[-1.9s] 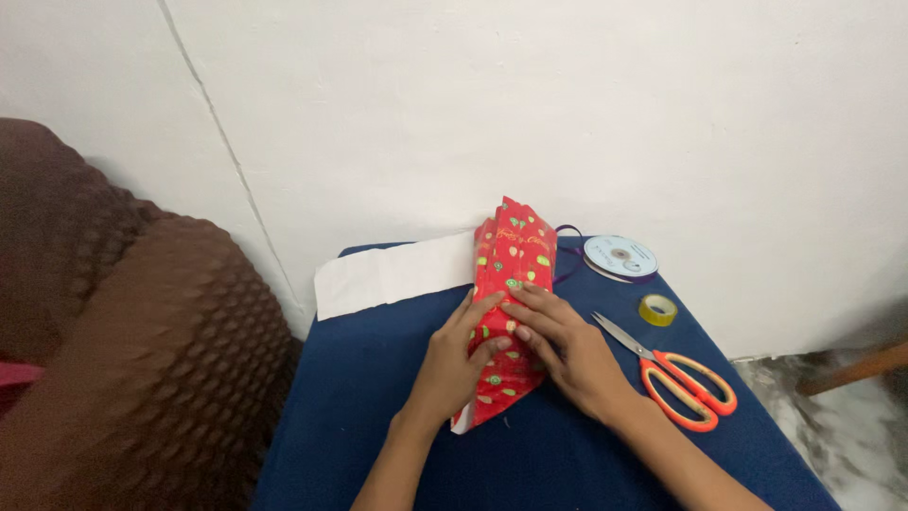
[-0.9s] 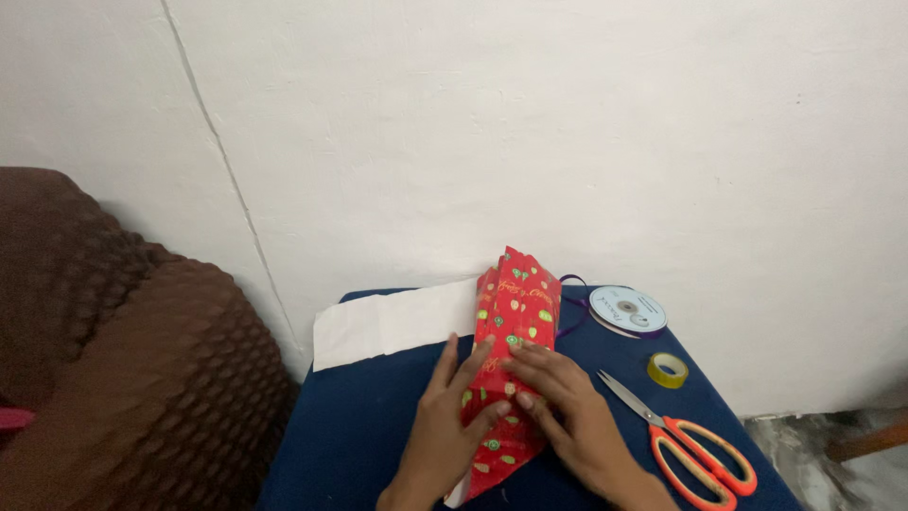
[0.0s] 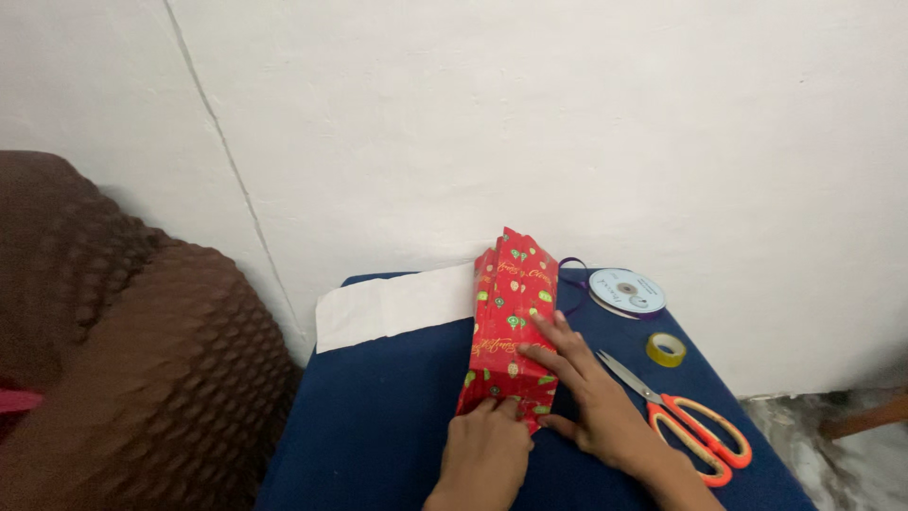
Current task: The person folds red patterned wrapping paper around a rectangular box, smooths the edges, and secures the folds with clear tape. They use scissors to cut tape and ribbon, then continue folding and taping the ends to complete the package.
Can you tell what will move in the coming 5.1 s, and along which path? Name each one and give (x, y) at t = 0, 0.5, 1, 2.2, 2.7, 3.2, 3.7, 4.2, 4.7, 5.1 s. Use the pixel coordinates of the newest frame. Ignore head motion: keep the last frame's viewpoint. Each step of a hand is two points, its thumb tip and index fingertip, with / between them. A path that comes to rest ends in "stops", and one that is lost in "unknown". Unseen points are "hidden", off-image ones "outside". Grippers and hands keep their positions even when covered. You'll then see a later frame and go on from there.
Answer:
box wrapped in red patterned paper: (512, 329) (520, 327) (496, 318) (510, 321) (528, 325) stops
left hand: (533, 446)/(519, 436) (539, 383)/(524, 321) (482, 353)/(470, 313) (516, 374)/(501, 320) (515, 415)/(461, 346) (521, 468)/(460, 332) (500, 451)/(490, 433) (484, 418)/(478, 399) (455, 432)/(447, 404) (494, 446)/(466, 423)
right hand: (539, 424)/(523, 346) (563, 412)/(563, 404) (548, 397)/(544, 393) (544, 404)/(554, 418) (548, 433)/(562, 335) (540, 437)/(551, 344) (575, 427)/(545, 356) (571, 438)/(540, 366) (518, 459)/(510, 422) (522, 445)/(517, 424)

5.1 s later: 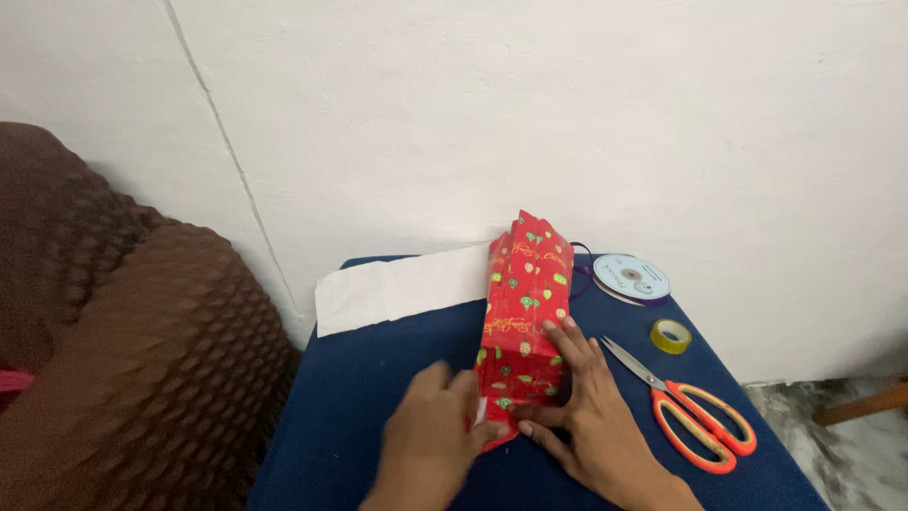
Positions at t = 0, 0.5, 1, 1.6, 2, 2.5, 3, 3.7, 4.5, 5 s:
left hand: (494, 436)/(465, 412) (512, 460)/(503, 444) (550, 471)/(516, 447) (484, 419)/(459, 437) (505, 469)/(493, 427) (508, 457)/(492, 441) (517, 426)/(503, 418) (518, 461)/(471, 349) (503, 411)/(451, 340) (452, 407)/(445, 399)
right hand: (523, 435)/(518, 413) (530, 435)/(519, 415) (532, 440)/(524, 417) (532, 439)/(523, 417) (535, 439)/(525, 420) (557, 448)/(531, 415) (531, 439)/(555, 361) (535, 407)/(540, 338) (533, 415)/(531, 340) (532, 414)/(533, 342)

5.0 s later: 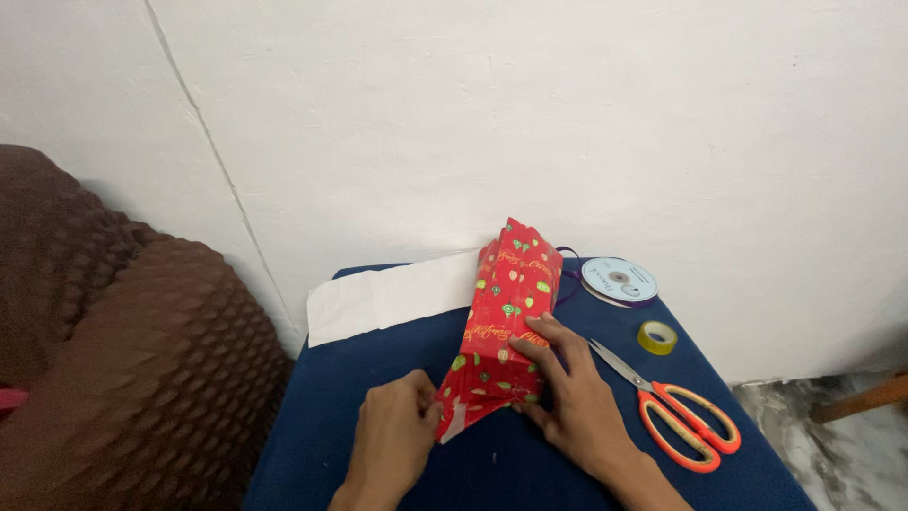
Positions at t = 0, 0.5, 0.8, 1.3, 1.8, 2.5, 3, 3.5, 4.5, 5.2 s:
box wrapped in red patterned paper: (509, 318) (510, 320) (510, 317) (510, 317) (512, 318) (511, 319) (508, 318) (502, 316) (496, 320) (476, 302)
left hand: (437, 405)/(430, 398) (442, 456)/(439, 413) (447, 436)/(440, 425) (471, 404)/(453, 394) (476, 389)/(455, 396) (478, 367)/(456, 367) (482, 379)/(498, 334) (484, 422)/(452, 324) (458, 397)/(447, 402) (479, 381)/(439, 291)
right hand: (515, 411)/(513, 341) (500, 414)/(514, 339) (500, 405)/(516, 338) (495, 402)/(519, 340) (496, 394)/(520, 340) (496, 392)/(518, 343) (501, 392)/(511, 339) (505, 403)/(510, 339) (498, 404)/(507, 343) (496, 379)/(498, 321)

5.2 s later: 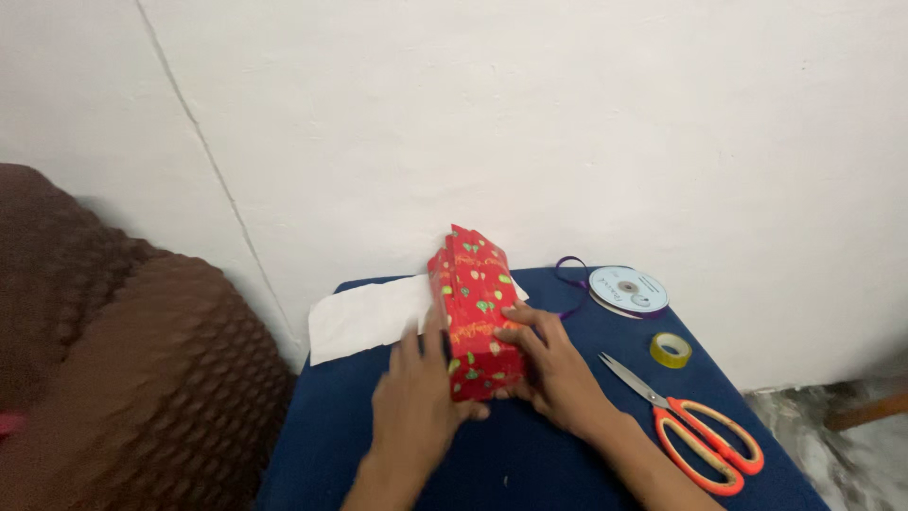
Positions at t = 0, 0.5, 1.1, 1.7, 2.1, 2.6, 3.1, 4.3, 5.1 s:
box wrapped in red patterned paper: (477, 315) (486, 309) (490, 303) (492, 304) (520, 281) (495, 317) (498, 317) stops
left hand: (481, 398)/(438, 304) (485, 376)/(495, 314) (492, 387)/(505, 308) (497, 378)/(483, 296) (533, 359)/(476, 292) (526, 416)/(473, 349) (547, 369)/(560, 335) (554, 379)/(560, 317) (560, 373)/(559, 317)
right hand: (498, 395)/(499, 334) (526, 415)/(529, 300) (517, 389)/(530, 304) (544, 383)/(560, 271) (542, 363)/(548, 275) (546, 384)/(561, 292) (552, 391)/(541, 333) (559, 401)/(544, 351) (562, 412)/(577, 423)

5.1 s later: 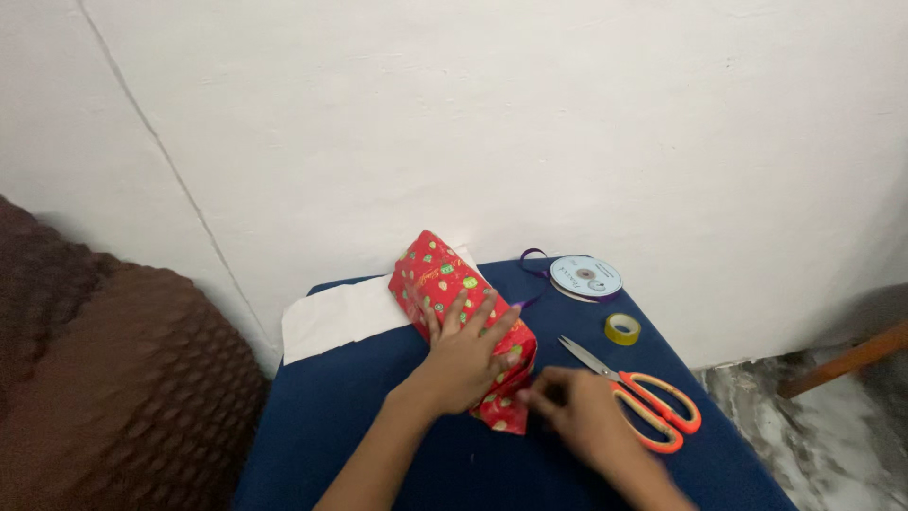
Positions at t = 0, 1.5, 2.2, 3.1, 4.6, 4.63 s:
box wrapped in red patterned paper: (463, 317) (459, 314) (457, 313) (455, 317) (461, 295) (459, 297)
left hand: (516, 358)/(514, 308) (510, 376)/(510, 301) (507, 375)/(495, 287) (495, 363)/(483, 297) (484, 361)/(472, 307) (483, 361)/(471, 307)
right hand: (520, 394)/(535, 402) (546, 352)/(540, 328) (523, 393)/(534, 351) (508, 387)/(520, 401) (607, 336)/(623, 301) (606, 337)/(620, 303)

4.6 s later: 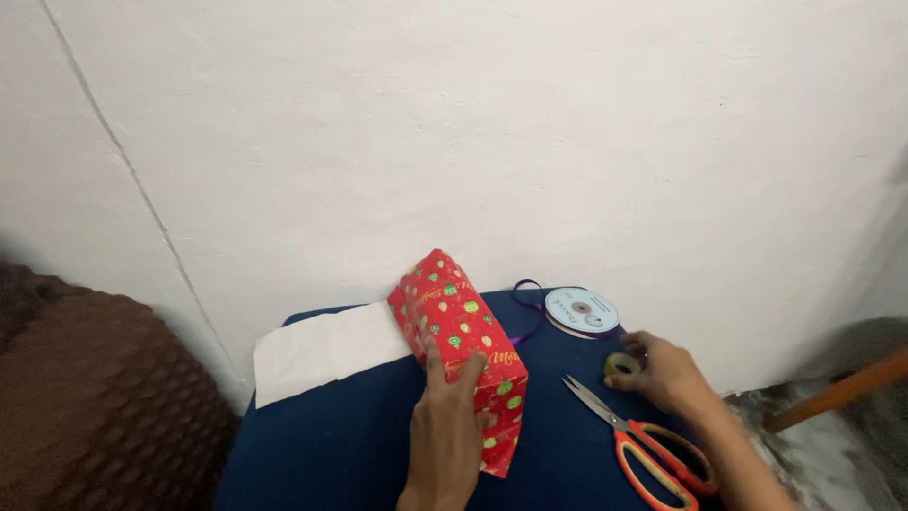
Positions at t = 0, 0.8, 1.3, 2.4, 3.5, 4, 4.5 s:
yellowish clear tape roll: (623, 369) (563, 385) (541, 409) (525, 414) (529, 471) (542, 487) (535, 497)
orange-handled scissors: (640, 441) (640, 441) (640, 441) (640, 441) (664, 420) (638, 434) (652, 422)
left hand: (487, 414)/(474, 351) (535, 404)/(507, 342) (513, 390)/(507, 381) (518, 392)/(487, 344) (527, 428)/(520, 368) (540, 443)/(530, 376) (537, 450)/(524, 370)
right hand: (613, 382)/(625, 345) (565, 404)/(550, 373) (531, 422)/(536, 392) (531, 423)/(519, 400) (693, 493)/(673, 427) (645, 471)/(630, 438) (673, 470)/(643, 415)

